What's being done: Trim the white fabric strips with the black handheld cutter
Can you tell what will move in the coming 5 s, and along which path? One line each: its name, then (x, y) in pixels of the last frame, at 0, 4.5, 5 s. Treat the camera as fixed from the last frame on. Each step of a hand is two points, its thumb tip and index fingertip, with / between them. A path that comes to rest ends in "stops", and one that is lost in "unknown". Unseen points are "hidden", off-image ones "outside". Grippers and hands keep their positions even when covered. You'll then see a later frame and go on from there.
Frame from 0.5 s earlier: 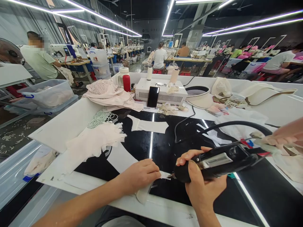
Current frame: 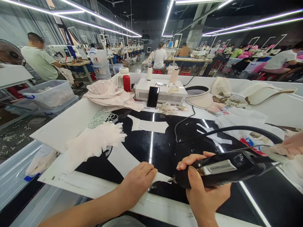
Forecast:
black handheld electric cutter: (222, 169) (221, 158) (227, 164)
white fabric piece with strip: (132, 166) (139, 156) (142, 160)
left hand: (144, 174)/(156, 172) (166, 190)/(170, 177) (163, 197)/(168, 179)
right hand: (187, 162)/(205, 154) (192, 157)/(208, 160) (193, 156)/(214, 151)

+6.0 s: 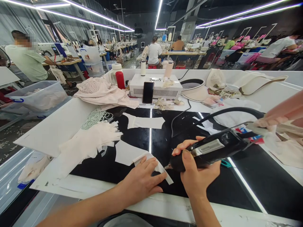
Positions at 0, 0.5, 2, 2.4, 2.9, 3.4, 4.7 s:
black handheld electric cutter: (212, 150) (212, 150) (207, 149) (203, 147) (194, 140) (195, 146) (193, 145)
left hand: (162, 192)/(166, 174) (162, 193)/(166, 174) (160, 192)/(165, 174) (160, 195)/(165, 176) (161, 195)/(165, 176) (157, 191)/(158, 174) (153, 195)/(156, 174)
right hand: (181, 147)/(198, 140) (182, 147)/(199, 140) (178, 147)/(195, 139) (174, 144)/(191, 137) (171, 140)/(186, 133) (168, 145)/(184, 137) (167, 143)/(182, 135)

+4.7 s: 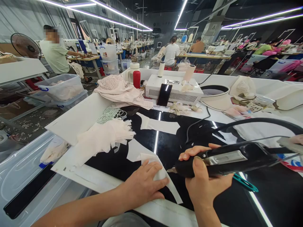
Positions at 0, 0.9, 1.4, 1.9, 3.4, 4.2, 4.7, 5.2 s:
black handheld electric cutter: (225, 160) (240, 154) (268, 185) (265, 187) (249, 177) (238, 167) (234, 161) (233, 161)
white fabric piece with strip: (149, 160) (154, 165) (162, 172) (159, 168) (160, 169) (159, 168) (160, 169) (160, 180)
left hand: (163, 201)/(168, 181) (145, 170)/(156, 169) (156, 185)/(155, 190) (177, 190)/(176, 189) (168, 188)/(178, 187) (169, 187)/(178, 186) (169, 186)/(177, 186) (164, 182)/(167, 172)
right hand: (190, 151)/(210, 146) (201, 148)/(219, 141) (222, 172)/(242, 162) (216, 173)/(236, 165) (208, 166)/(226, 157) (201, 158)/(220, 151) (198, 154)/(215, 146) (196, 154)/(214, 146)

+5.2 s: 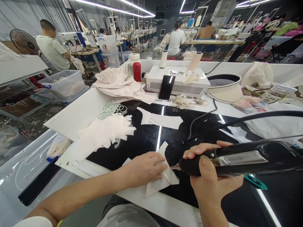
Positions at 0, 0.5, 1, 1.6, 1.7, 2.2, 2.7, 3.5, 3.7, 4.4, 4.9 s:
black handheld electric cutter: (240, 160) (238, 160) (238, 162) (235, 156) (231, 154) (227, 149) (222, 148) (219, 145) (212, 142) (223, 136) (222, 135)
white fabric piece with strip: (160, 175) (159, 177) (158, 177) (158, 177) (157, 177) (156, 177) (157, 178) (154, 177) (154, 176) (156, 175) (158, 172)
left hand: (164, 177)/(167, 167) (160, 174)/(164, 167) (160, 171)/(161, 168) (160, 171)/(166, 170) (160, 170)/(166, 170) (160, 170)/(166, 168) (160, 175)/(162, 164) (155, 166)/(158, 161) (156, 165)/(158, 161) (157, 160)/(161, 156) (167, 162)/(167, 164)
right hand: (198, 151)/(219, 144) (196, 152)/(217, 143) (195, 152)/(216, 145) (197, 148)/(216, 141) (194, 146)/(212, 140) (190, 141)/(210, 135) (186, 141)/(205, 134) (184, 138)/(203, 131) (181, 135)/(199, 130) (188, 136)/(211, 128) (233, 160)/(235, 148)

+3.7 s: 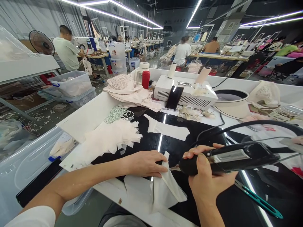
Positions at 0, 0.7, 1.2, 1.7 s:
black handheld electric cutter: (226, 160) (244, 157) (274, 172) (274, 172)
white fabric piece with strip: (160, 188) (162, 187) (164, 185) (164, 180)
teal thread snips: (258, 200) (258, 200) (258, 200) (249, 194)
left hand: (162, 177)/(165, 172) (164, 171)/(168, 167) (175, 175)/(173, 177) (177, 179)/(167, 173)
right hand: (196, 150)/(214, 146) (203, 151)/(228, 146) (246, 181)/(248, 167) (240, 189)/(242, 189)

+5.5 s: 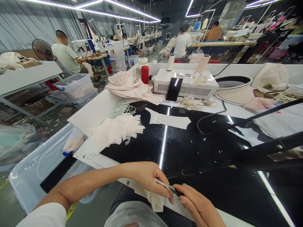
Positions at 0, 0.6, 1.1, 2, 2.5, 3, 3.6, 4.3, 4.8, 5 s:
white fabric piece with strip: (154, 195) (158, 195) (156, 194) (156, 195) (156, 195) (157, 197) (156, 199) stops
left hand: (172, 199)/(174, 201) (175, 206)/(174, 199) (173, 191)/(175, 190) (172, 190)/(175, 191) (171, 189)/(173, 192) (171, 191)/(174, 193) (170, 194)/(173, 196) (168, 195)/(172, 201) stops
right hand: (180, 196)/(169, 187) (183, 192)/(173, 187) (183, 197)/(173, 185) (183, 197)/(174, 187) (182, 194)/(173, 188) (179, 195)/(171, 189) (177, 196)/(169, 189) (177, 197)/(169, 196) stops

